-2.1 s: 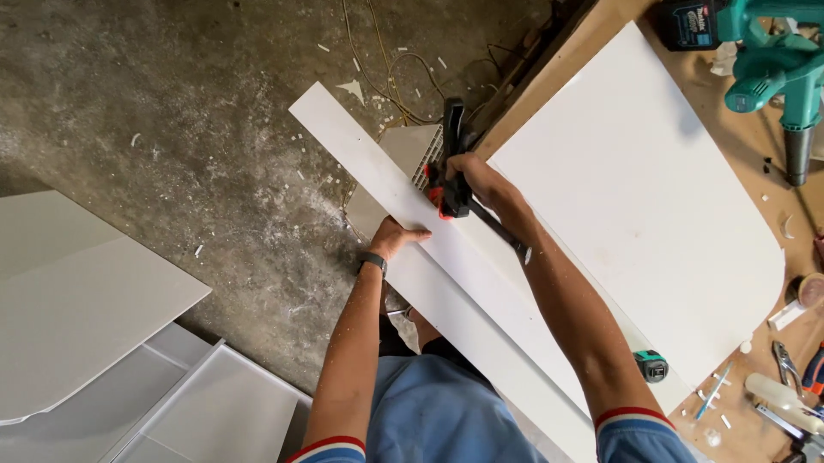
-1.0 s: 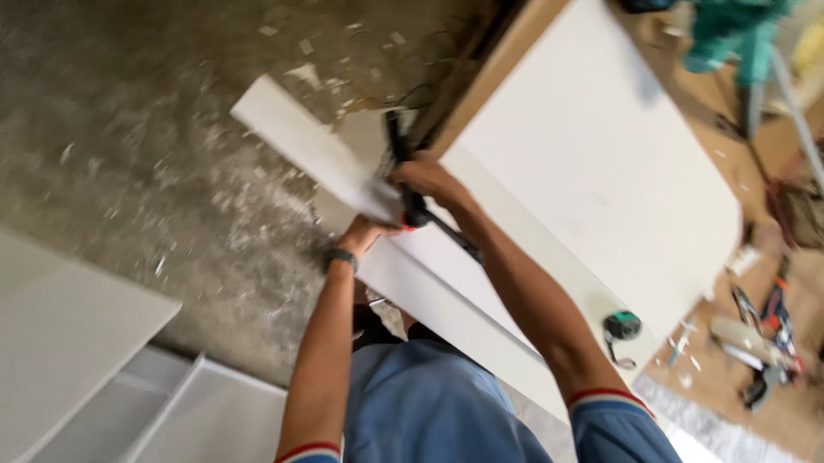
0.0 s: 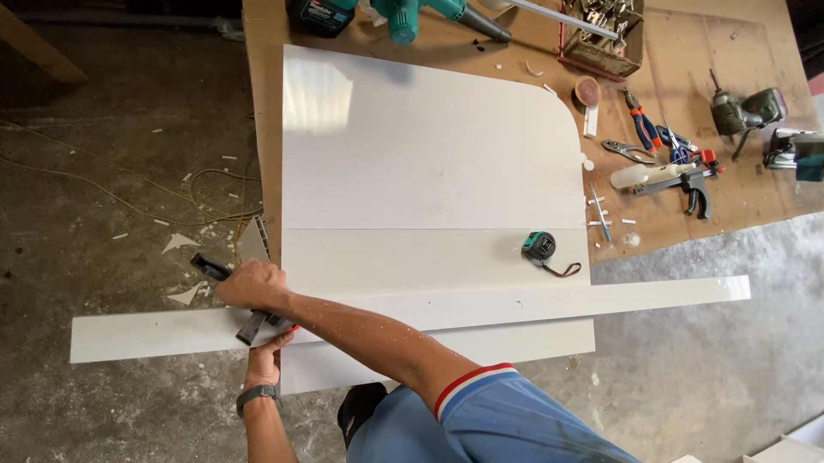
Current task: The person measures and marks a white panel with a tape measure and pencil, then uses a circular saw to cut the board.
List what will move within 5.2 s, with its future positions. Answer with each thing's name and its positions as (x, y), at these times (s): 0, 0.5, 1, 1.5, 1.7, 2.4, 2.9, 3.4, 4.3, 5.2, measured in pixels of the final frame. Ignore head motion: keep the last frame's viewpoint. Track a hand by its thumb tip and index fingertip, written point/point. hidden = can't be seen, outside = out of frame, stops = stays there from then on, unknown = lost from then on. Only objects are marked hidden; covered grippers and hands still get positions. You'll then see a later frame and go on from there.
black bar clamp with orange pads: (251, 306) (214, 303) (203, 299) (238, 320) (245, 333) (241, 324) (241, 296) stops
long white strip: (425, 313) (381, 303) (382, 298) (431, 313) (429, 321) (429, 320) (385, 292) (461, 276) (491, 272) (506, 273)
left hand: (289, 333)/(282, 321) (268, 327)/(265, 313) (275, 319)/(278, 312) (285, 350)/(282, 340) (291, 358)/(289, 350) (287, 358)/(283, 343) (254, 333)/(243, 323) (489, 325)/(475, 320) (545, 274)/(528, 278) (561, 264)/(550, 263)
right hand: (226, 288)/(240, 270) (167, 293)/(185, 277) (160, 293)/(167, 256) (176, 290)/(172, 272) (176, 321)/(178, 288) (187, 297)/(181, 272) (515, 269)/(510, 237) (561, 282)/(560, 239) (556, 270)/(561, 234) (559, 272)/(552, 230)

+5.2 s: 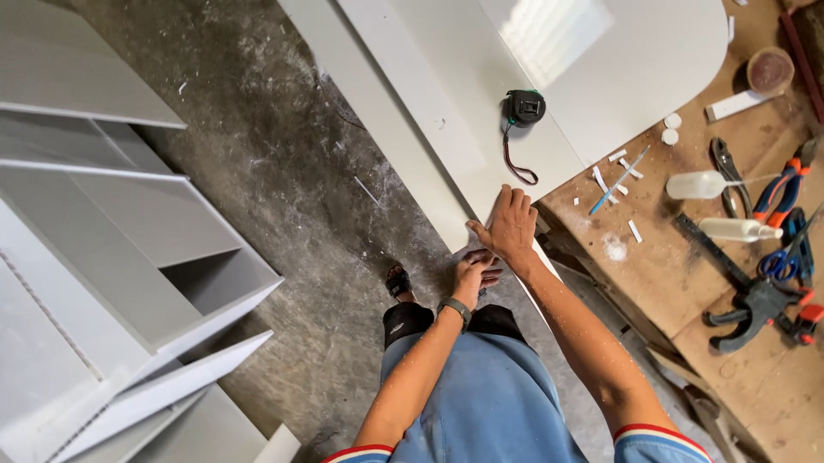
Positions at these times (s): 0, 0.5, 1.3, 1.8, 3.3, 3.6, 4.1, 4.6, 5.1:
long white strip: (397, 58) (395, 70) (396, 76) (396, 76) (388, 67) (387, 66) (365, 58) stops
green and black tape measure: (523, 108) (523, 108) (536, 156) (467, 334) (354, 151) (347, 155) (350, 160) (347, 159) (319, 114)
left hand: (489, 254)/(488, 253) (482, 230)/(500, 228) (481, 280)/(472, 265) (441, 302)/(462, 309) (361, 129)/(355, 131) (361, 130)/(355, 133) (368, 142)/(361, 145) (366, 141)/(359, 145) (338, 92)/(332, 97)
right hand: (467, 223)/(507, 189) (476, 236)/(510, 191) (521, 167)/(533, 147) (470, 329)/(479, 316) (464, 191)/(490, 172) stops

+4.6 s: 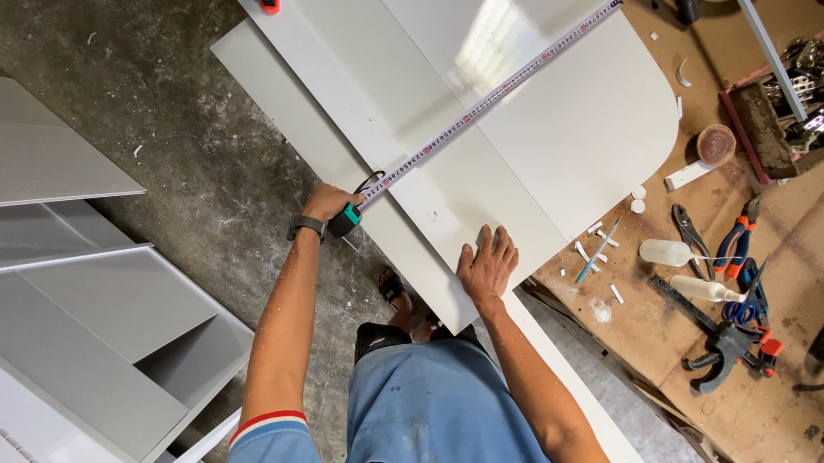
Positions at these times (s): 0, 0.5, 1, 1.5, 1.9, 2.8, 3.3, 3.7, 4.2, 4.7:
long white strip: (373, 144) (375, 140) (337, 124) (330, 123) (326, 123) (323, 115) (329, 125) (327, 125) (328, 119) (329, 119)
green and black tape measure: (344, 220) (314, 182) (228, 108) (240, 113) (234, 111) (224, 98) (234, 113) (222, 99) (215, 99) (217, 108)
left hand: (361, 199)/(353, 202) (330, 157)/(324, 161) (242, 82)/(240, 90) (253, 87)/(247, 95) (252, 89)/(250, 98) (239, 75)/(238, 81) (250, 93)/(248, 100) (241, 81)/(240, 89) (234, 82)/(233, 87) (238, 91)/(232, 96)

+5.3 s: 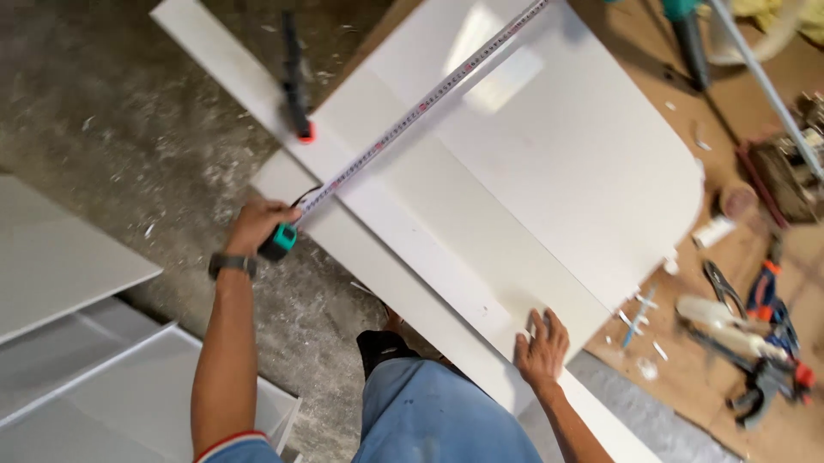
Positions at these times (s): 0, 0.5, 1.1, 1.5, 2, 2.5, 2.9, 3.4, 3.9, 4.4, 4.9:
long white strip: (406, 244) (416, 242) (430, 247) stops
green and black tape measure: (278, 240) (418, 360) (437, 377) (432, 371) (423, 361) (410, 353) (411, 354) (422, 357) stops
left hand: (299, 216)/(298, 220) (432, 327)/(429, 334) (450, 347)/(442, 350) (447, 345)/(438, 342) (440, 339)/(430, 335) (430, 331)/(420, 327) (430, 332)/(417, 330) (435, 335)/(425, 331) (436, 332)/(424, 332) (438, 336)/(424, 335) (438, 338)/(426, 340)
right hand: (521, 335)/(535, 312) (517, 325)/(533, 300) (520, 331)/(530, 300) (525, 332)/(536, 301) (531, 377)/(543, 315) (538, 371)/(553, 322) (547, 366)/(558, 322) (546, 370)/(560, 325) stops

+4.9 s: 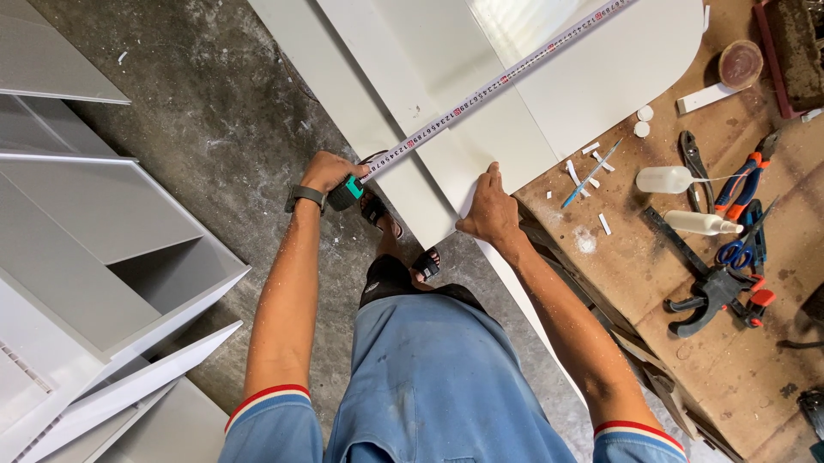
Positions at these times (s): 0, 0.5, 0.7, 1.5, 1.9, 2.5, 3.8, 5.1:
green and black tape measure: (345, 192) (344, 193) (345, 193) (345, 193) (343, 192) (342, 192) (320, 163) (316, 152)
left hand: (366, 172)/(355, 175) (365, 173)/(356, 173) (365, 172)/(356, 173) (365, 174)/(356, 175) (365, 173)/(357, 175) (364, 173)/(356, 173) (339, 138)/(328, 143) (332, 128)/(323, 130)

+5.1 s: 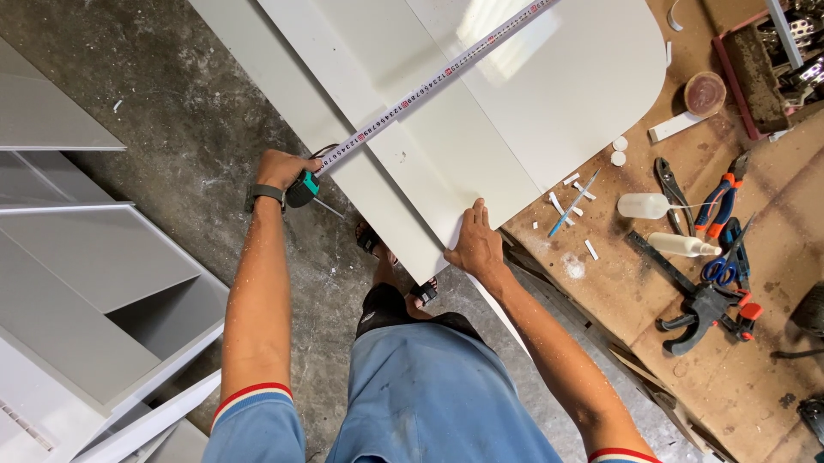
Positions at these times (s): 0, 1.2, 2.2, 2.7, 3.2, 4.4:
long white strip: (350, 93) (351, 96) (351, 95) (350, 93) (353, 93) (361, 113)
green and black tape measure: (303, 189) (301, 185) (303, 186) (302, 186) (306, 189) (310, 399)
left hand: (317, 165)/(309, 168) (317, 164)/(309, 165) (319, 164)/(311, 166) (319, 163)/(310, 166) (322, 165)/(314, 169) (320, 358)/(328, 357)

